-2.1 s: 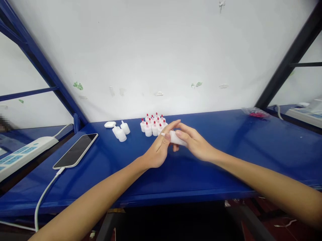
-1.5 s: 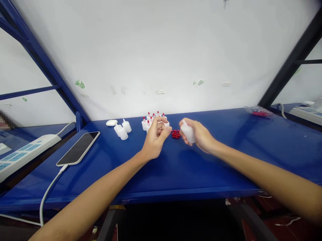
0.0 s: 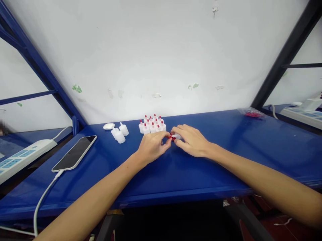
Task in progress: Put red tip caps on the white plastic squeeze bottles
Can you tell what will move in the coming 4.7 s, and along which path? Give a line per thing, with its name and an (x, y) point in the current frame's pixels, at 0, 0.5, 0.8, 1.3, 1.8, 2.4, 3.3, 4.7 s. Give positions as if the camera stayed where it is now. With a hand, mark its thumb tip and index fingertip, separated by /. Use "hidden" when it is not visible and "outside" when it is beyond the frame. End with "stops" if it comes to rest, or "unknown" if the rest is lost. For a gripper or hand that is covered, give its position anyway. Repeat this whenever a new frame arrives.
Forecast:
white plastic nozzle bottle: (177, 137) (178, 138) (180, 140) (185, 143) hidden hidden (154, 143) (152, 142)
red tip cap: (171, 137) (173, 137) hidden hidden hidden hidden (153, 138) (151, 137)
left hand: (169, 140)/(170, 138) (171, 140)/(173, 139) (177, 144)/(179, 129) (184, 155)/(190, 135) (156, 130)/(158, 119) (160, 126)/(165, 117) (157, 144)/(158, 141) (170, 145)/(171, 147)
right hand: (174, 140)/(174, 138) (171, 141)/(173, 140) (176, 131)/(177, 143) (178, 126)/(181, 142) (179, 123)/(177, 135) (177, 127)/(176, 138) (179, 125)/(178, 135) (182, 125)/(184, 135)

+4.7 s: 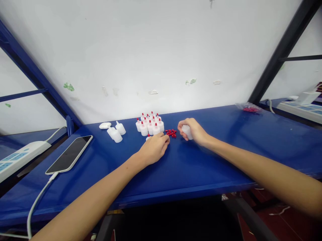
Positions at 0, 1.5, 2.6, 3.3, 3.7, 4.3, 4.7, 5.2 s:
white plastic nozzle bottle: (187, 131) (173, 136) (182, 140) (149, 135) stops
white plastic nozzle bottle: hidden hidden hidden (193, 127) (184, 128) (187, 127) (184, 125) (180, 135)
red tip cap: hidden (168, 132) hidden hidden hidden (148, 132) stops
left hand: (168, 143)/(169, 145) (170, 135)/(169, 133) (179, 151)/(186, 134) (151, 136)/(154, 130) (152, 138)/(155, 131) (173, 146)/(177, 137) (173, 145)/(177, 138) (170, 136)/(169, 135)
right hand: (180, 122)/(182, 132) (173, 137)/(175, 142) (174, 125)/(178, 140) (195, 119)/(186, 124) (180, 119)/(176, 125) (181, 116)/(182, 125) (181, 119)/(178, 122) (175, 129)/(174, 136)

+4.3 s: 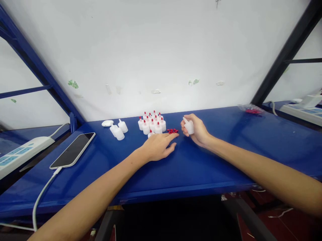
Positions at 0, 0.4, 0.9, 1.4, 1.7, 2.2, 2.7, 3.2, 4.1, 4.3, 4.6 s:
white plastic nozzle bottle: (189, 127) (186, 125) (182, 134) (180, 136) (179, 137) (184, 133) (185, 139) (173, 127) (152, 132) stops
white plastic nozzle bottle: hidden hidden hidden hidden hidden hidden hidden (183, 136) (184, 125) stops
red tip cap: hidden hidden (171, 131) (170, 130) (170, 130) (169, 127) (169, 123) (169, 119) (156, 124) (153, 126) (150, 127)
left hand: (175, 145)/(179, 136) (175, 144)/(178, 137) (172, 135)/(171, 134) (171, 132)/(169, 132) (171, 133)/(170, 132) (172, 138)/(178, 127) (181, 155)/(188, 133) (170, 137)/(176, 124) (153, 130)/(151, 129) (165, 138)/(164, 140) (173, 141)/(176, 134)
right hand: (184, 116)/(185, 124) (183, 118)/(181, 121) (177, 128)/(176, 135) (176, 133)/(174, 138) (175, 134)/(173, 140) (175, 123)/(178, 134) (174, 124)/(178, 137) (177, 120)/(177, 136) (180, 125)/(177, 123) (177, 124)/(175, 122) (178, 124)/(180, 129)

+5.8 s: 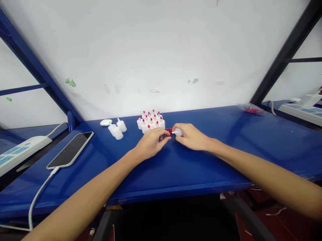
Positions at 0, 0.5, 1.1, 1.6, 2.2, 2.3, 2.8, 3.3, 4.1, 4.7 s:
white plastic nozzle bottle: (178, 132) (176, 134) (176, 143) (182, 136) (183, 135) (181, 136) (158, 140) stops
white plastic nozzle bottle: hidden hidden hidden hidden hidden hidden (183, 118) (179, 122) (178, 125) (173, 136)
white plastic nozzle bottle: (118, 134) (118, 134) (118, 134) (118, 134) (118, 134) (118, 134) (118, 134) (118, 134) (123, 140) (170, 149)
red tip cap: hidden (170, 136) (171, 143) (174, 137) (179, 128) (176, 131) (165, 133) (155, 135) stops
left hand: (170, 139)/(170, 138) (170, 137)/(170, 137) (169, 145)/(172, 148) (178, 148)/(181, 125) (179, 151)/(189, 134) (175, 146)/(185, 133) (160, 144)/(160, 139) (112, 118)/(106, 120) (126, 138)/(123, 135) (175, 150)/(174, 141)
right hand: (178, 137)/(173, 134) (176, 139)/(171, 135) (175, 150)/(173, 149) (174, 129)/(178, 140) (179, 122)/(179, 135) (179, 120)/(174, 132) (182, 116)/(180, 112) (173, 125)/(172, 118) (173, 126)/(172, 123) (169, 140)/(168, 134)

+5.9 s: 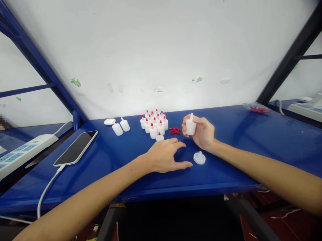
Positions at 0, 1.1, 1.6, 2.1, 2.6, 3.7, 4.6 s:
white plastic nozzle bottle: (191, 125) (187, 119) (191, 116) (192, 115) (187, 118) (183, 124) (184, 128)
white plastic nozzle bottle: (191, 130) (185, 126) (188, 121) (192, 122) (188, 126) hidden hidden
short white nozzle lid: (199, 158) (186, 131) (184, 125) hidden hidden hidden hidden
left hand: (193, 165)/(187, 148) (194, 131)/(186, 133) (185, 133)/(185, 121) (171, 129)/(168, 132) (171, 132)/(172, 132) (174, 118)/(177, 118) (179, 128)/(181, 127)
right hand: (192, 119)/(187, 121) (189, 111)/(184, 118) (192, 110)/(188, 111) (187, 111)/(187, 114) (183, 119)/(182, 121) (177, 126)/(176, 125) (178, 128)/(180, 132)

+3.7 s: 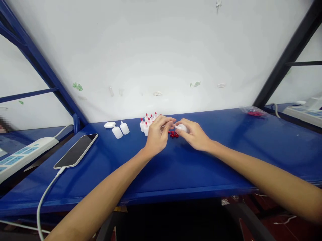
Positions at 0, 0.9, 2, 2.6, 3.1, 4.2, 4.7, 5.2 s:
white plastic nozzle bottle: (181, 128) (182, 132) (158, 132) hidden hidden hidden hidden hidden
white plastic nozzle bottle: hidden hidden hidden (189, 125) (190, 126) (187, 131) (181, 137) (183, 139)
red tip cap: (173, 125) (176, 128) (157, 125) hidden hidden hidden hidden hidden
red tip cap: hidden hidden hidden hidden hidden (178, 135) (175, 125) (178, 127)
left hand: (172, 122)/(175, 122) (177, 131)/(179, 131) (157, 131)/(155, 132) (172, 133)/(173, 130) (168, 134)/(168, 133) (178, 138)/(179, 138) (179, 125)/(178, 124) (180, 130)/(178, 128)
right hand: (176, 130)/(174, 129) (176, 131)/(178, 136) (178, 128)/(179, 132) (185, 123)/(182, 119) (185, 119)/(184, 122) (181, 126)/(178, 131) (174, 131)/(171, 136) (177, 124)/(177, 139)

